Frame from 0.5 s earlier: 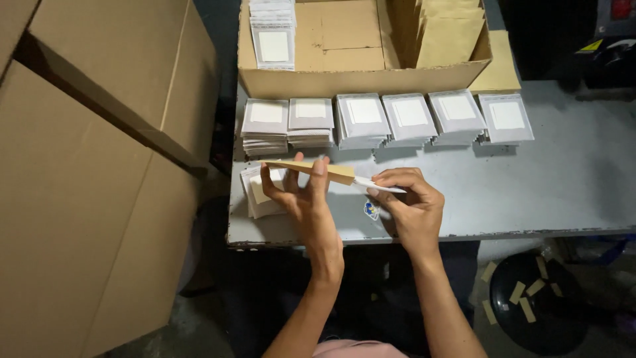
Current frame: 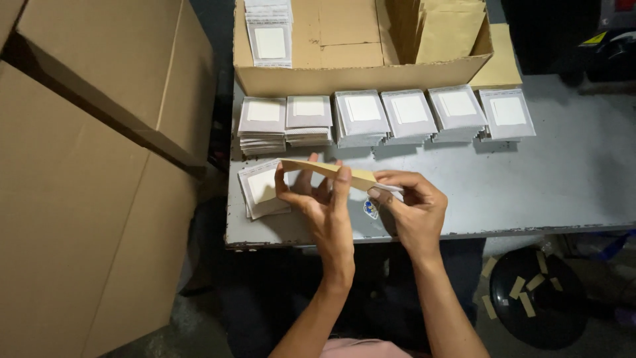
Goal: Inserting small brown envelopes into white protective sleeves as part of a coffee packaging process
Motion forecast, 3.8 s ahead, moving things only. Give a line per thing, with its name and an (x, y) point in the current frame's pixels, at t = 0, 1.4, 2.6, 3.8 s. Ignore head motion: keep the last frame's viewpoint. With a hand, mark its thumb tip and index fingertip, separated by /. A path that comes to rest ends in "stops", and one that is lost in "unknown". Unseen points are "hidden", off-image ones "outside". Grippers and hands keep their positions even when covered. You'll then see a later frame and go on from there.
small brown paper envelope: (329, 172) (353, 184) (341, 170) (373, 185)
left hand: (351, 165)/(281, 166) (343, 179)/(323, 171) (320, 174)/(317, 164) (347, 183)/(347, 186)
right hand: (364, 192)/(379, 185) (370, 199)/(378, 184) (355, 207)/(364, 154) (401, 173)/(399, 171)

